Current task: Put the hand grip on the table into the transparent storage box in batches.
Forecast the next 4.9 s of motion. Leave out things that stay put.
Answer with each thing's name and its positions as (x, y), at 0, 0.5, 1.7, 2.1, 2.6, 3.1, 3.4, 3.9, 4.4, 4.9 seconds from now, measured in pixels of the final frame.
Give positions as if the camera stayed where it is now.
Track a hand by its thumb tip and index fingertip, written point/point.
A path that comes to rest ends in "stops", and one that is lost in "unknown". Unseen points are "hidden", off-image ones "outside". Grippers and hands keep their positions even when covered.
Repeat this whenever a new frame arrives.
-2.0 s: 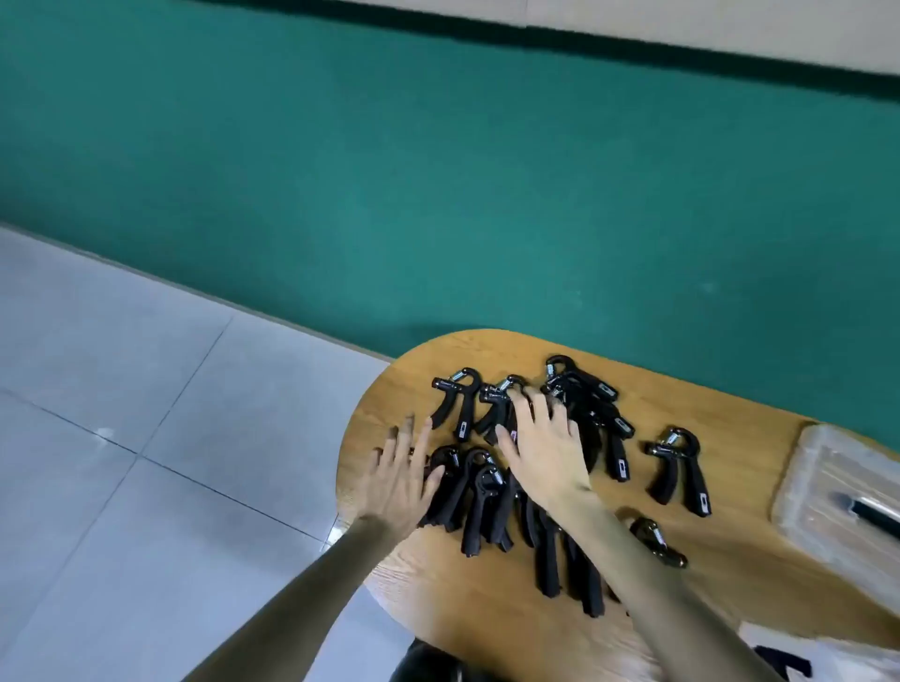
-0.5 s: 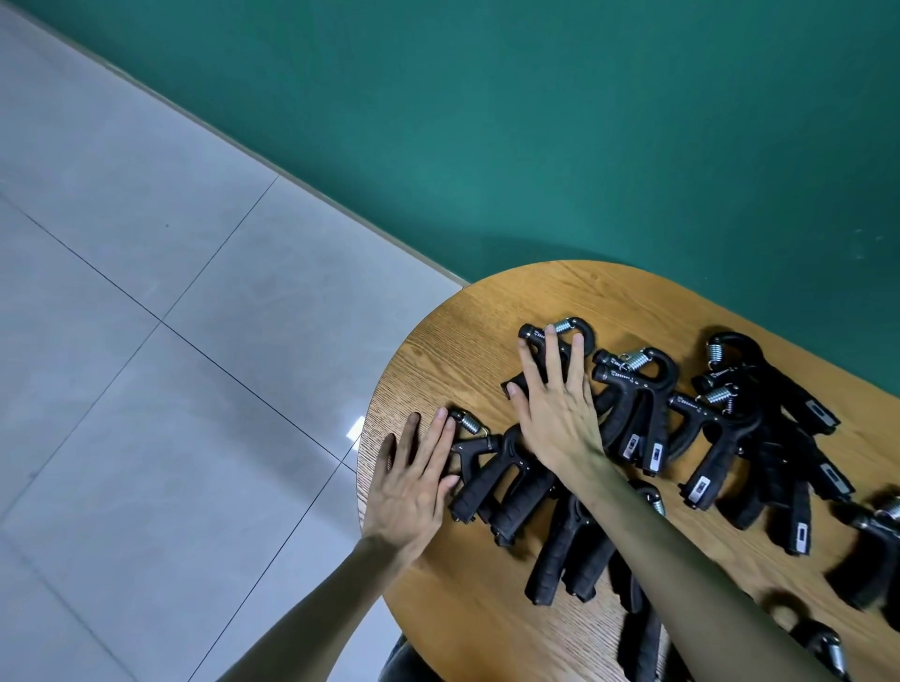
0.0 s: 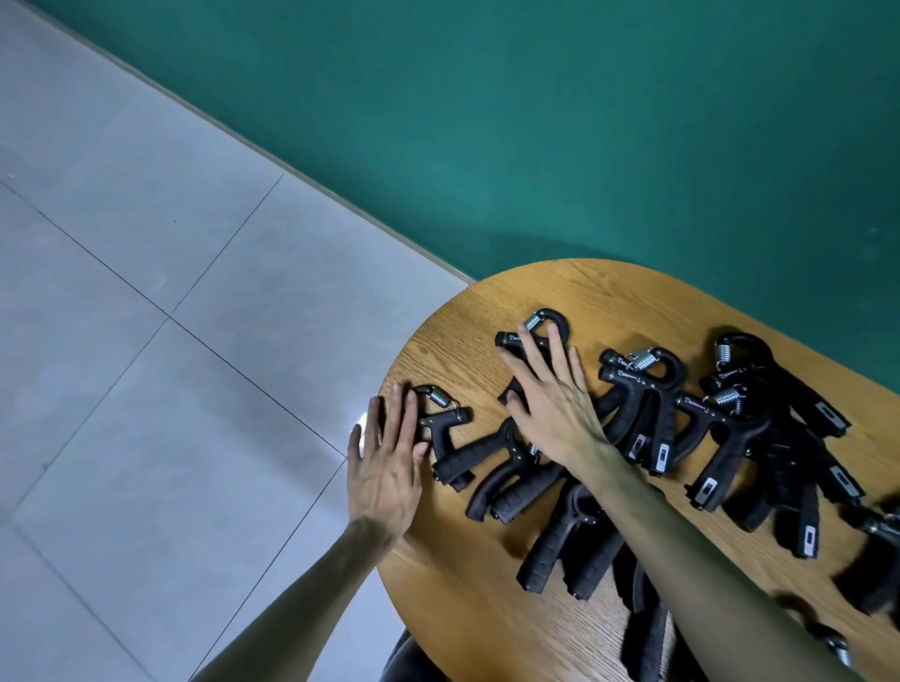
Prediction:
black hand grip: (432, 429) (428, 428) (411, 426) (447, 423) (617, 573) outside outside outside outside outside
black hand grip: (539, 352) (530, 358) (530, 362) (618, 460) outside outside outside outside outside outside
left hand: (424, 436)/(407, 395) (459, 439)/(429, 388) (427, 440)/(415, 375) (461, 451)/(453, 372) (690, 645)/(724, 548) outside outside outside outside outside
right hand: (514, 394)/(507, 347) (504, 392)/(504, 334) (516, 392)/(505, 334) (583, 494)/(587, 423) outside outside outside outside outside outside

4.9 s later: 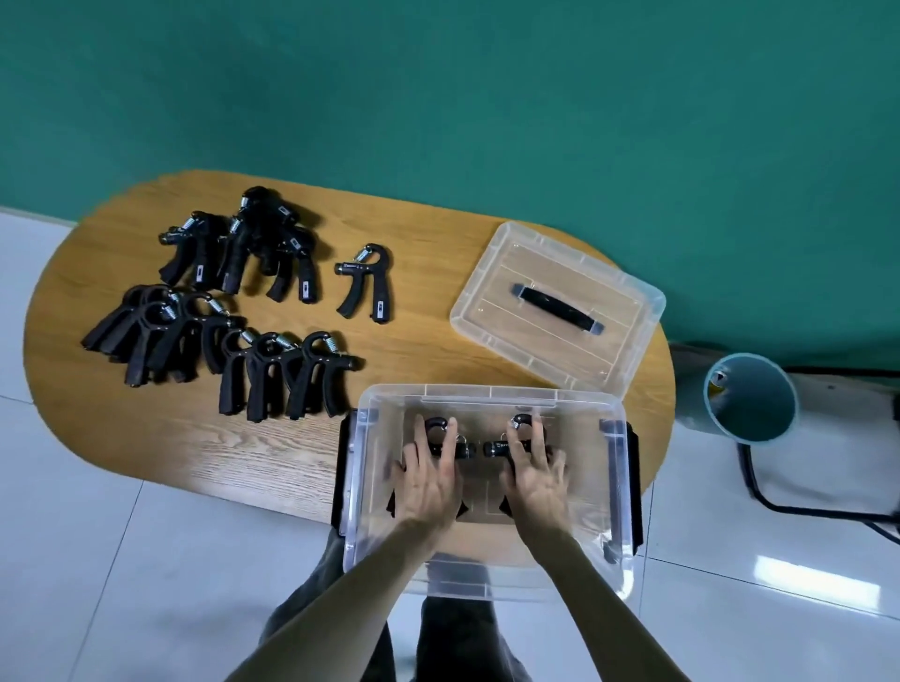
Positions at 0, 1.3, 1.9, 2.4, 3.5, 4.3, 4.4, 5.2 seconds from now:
black hand grip: (436, 454) (439, 429) (426, 422) (426, 422) hidden hidden hidden hidden
black hand grip: (520, 454) (512, 434) (512, 438) (512, 438) hidden hidden hidden hidden
left hand: (455, 462)/(447, 414) (454, 438)/(459, 388) (457, 420)/(447, 373) (363, 383)/(355, 345) (93, 326)/(78, 290) (154, 318)/(136, 293) (157, 321)/(134, 291) (114, 333)/(122, 306)
right hand: (507, 467)/(513, 422) (497, 461)/(509, 403) (486, 437)/(514, 400) (394, 378)/(411, 349) (150, 288)/(167, 256) (152, 257)/(169, 222) (156, 259)/(168, 222) (182, 268)/(175, 231)

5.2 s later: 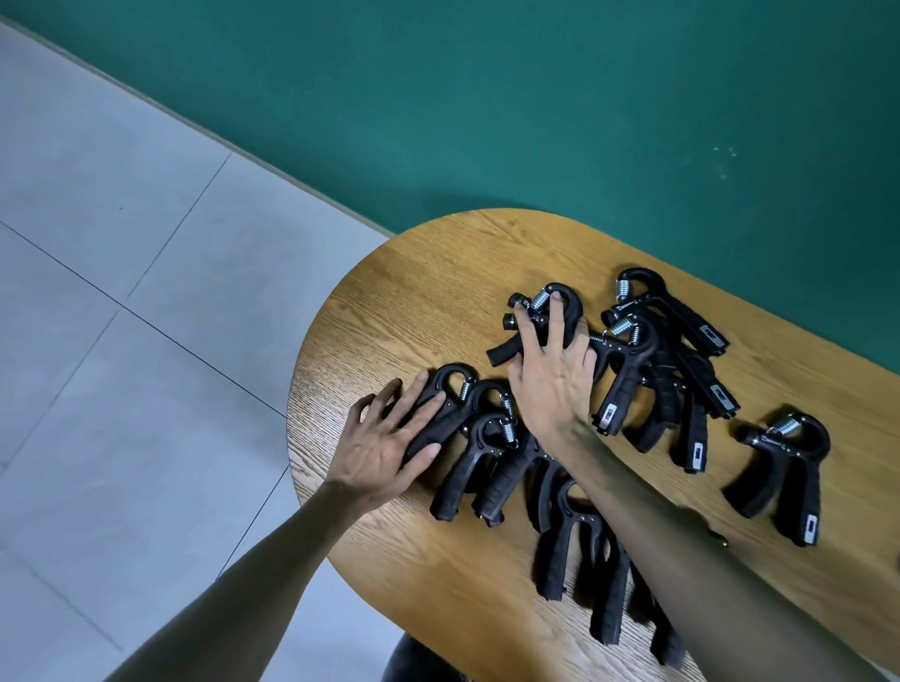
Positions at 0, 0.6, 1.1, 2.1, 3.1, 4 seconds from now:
black hand grip: (436, 402) (403, 400) (400, 401) (350, 430) (766, 587) outside
black hand grip: (550, 326) (547, 329) (547, 328) (526, 351) outside outside
left hand: (435, 442)/(435, 390) (404, 447)/(392, 393) (421, 451)/(384, 395) (351, 480)/(340, 408) (762, 660)/(835, 560) outside
right hand: (523, 363)/(528, 308) (522, 371)/(524, 317) (522, 371)/(523, 317) (501, 393)/(498, 336) outside outside

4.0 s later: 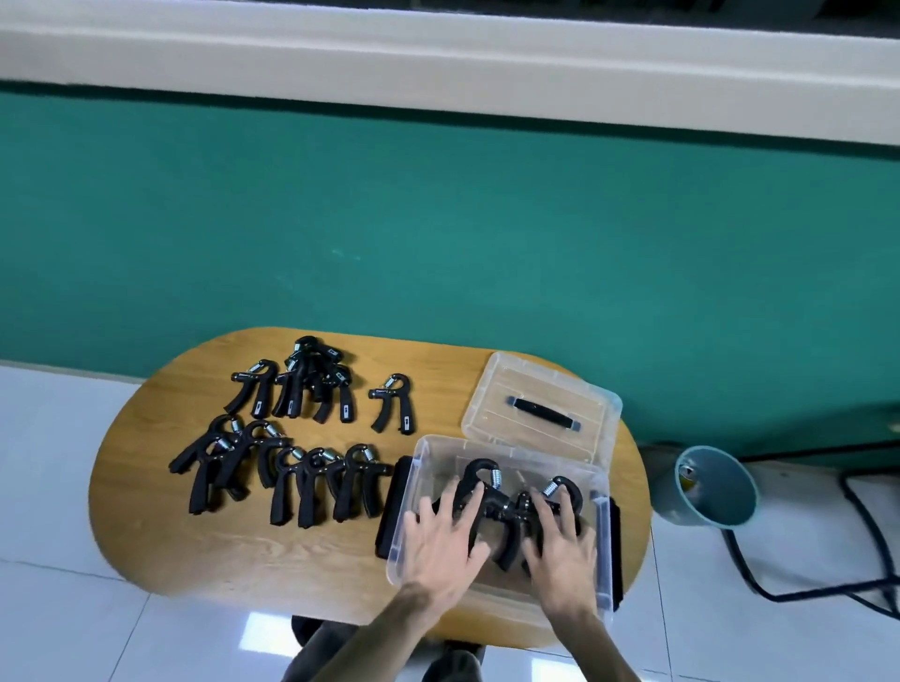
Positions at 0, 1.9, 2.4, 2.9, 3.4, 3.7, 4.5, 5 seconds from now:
black hand grip: (475, 498) (463, 504) (452, 504) (452, 504) (452, 504) (452, 504) hidden hidden
black hand grip: (554, 513) (526, 520) (523, 520) (523, 520) (523, 520) (523, 520) hidden hidden
black hand grip: (318, 480) (318, 480) (318, 480) (318, 480) (318, 480) (318, 480) (306, 463) (303, 457)
left hand: (481, 534)/(477, 474) (480, 524)/(461, 478) (485, 496)/(473, 462) (381, 455)/(375, 431) (306, 478)/(301, 474) (319, 479)/(314, 443) (331, 479)/(314, 447) (330, 469)/(315, 430)
right hand: (531, 537)/(537, 489) (531, 552)/(515, 496) (507, 501)/(516, 479) (422, 442)/(430, 435) (339, 446)/(353, 437) (358, 408)/(376, 406) (368, 407)/(379, 379) (371, 407)/(375, 381)

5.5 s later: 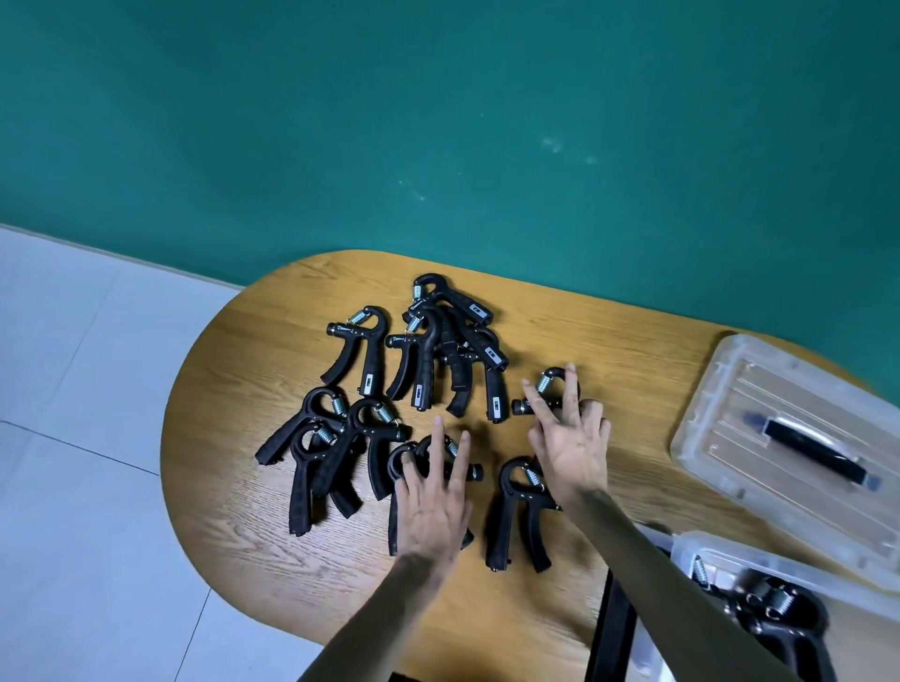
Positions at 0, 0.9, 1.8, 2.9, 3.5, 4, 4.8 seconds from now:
black hand grip: (440, 478) (527, 496) (723, 652) (651, 579) (642, 575) (642, 575) hidden
black hand grip: (553, 408) (695, 530) outside (790, 636) stops
left hand: (463, 492)/(460, 432) (577, 545)/(591, 454) outside/(865, 665) (720, 626)/(738, 557) (758, 652)/(735, 580) (701, 663)/(663, 604) (447, 537)/(425, 500)
right hand: (539, 423)/(532, 375) (664, 573)/(678, 504) outside (794, 662)/(793, 615) (825, 668)/(827, 618) outside/(842, 640) (480, 414)/(495, 382)

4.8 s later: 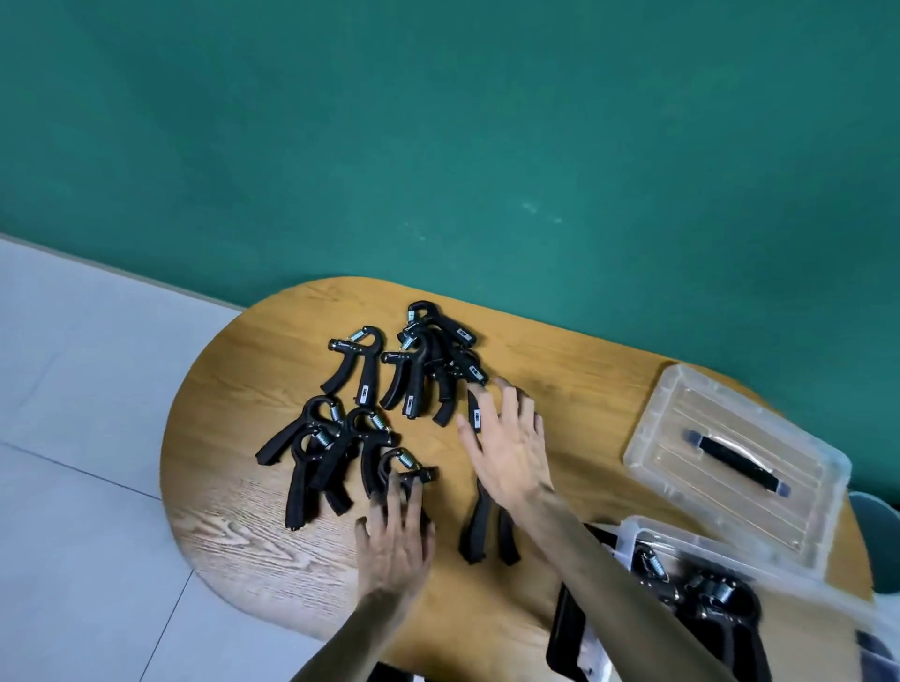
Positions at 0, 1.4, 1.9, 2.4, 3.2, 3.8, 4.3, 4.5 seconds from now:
black hand grip: (401, 487) (410, 480) (410, 487) (411, 493) (517, 518) outside (706, 637) (676, 615)
black hand grip: (412, 366) (426, 373) (433, 378) (445, 398) (662, 529) outside (817, 678) (787, 654)
left hand: (431, 528)/(411, 499) (429, 493)/(422, 446) (436, 503)/(422, 451) (437, 510)/(420, 454) (550, 542)/(549, 468) outside/(808, 630) (718, 657)/(727, 589) (689, 634)/(691, 569)
right hand: (467, 415)/(479, 391) (453, 380)/(410, 335) (412, 412)/(419, 359) (442, 431)/(427, 378) (617, 572)/(653, 497) outside/(877, 672) outside/(800, 635) (764, 672)/(778, 614)

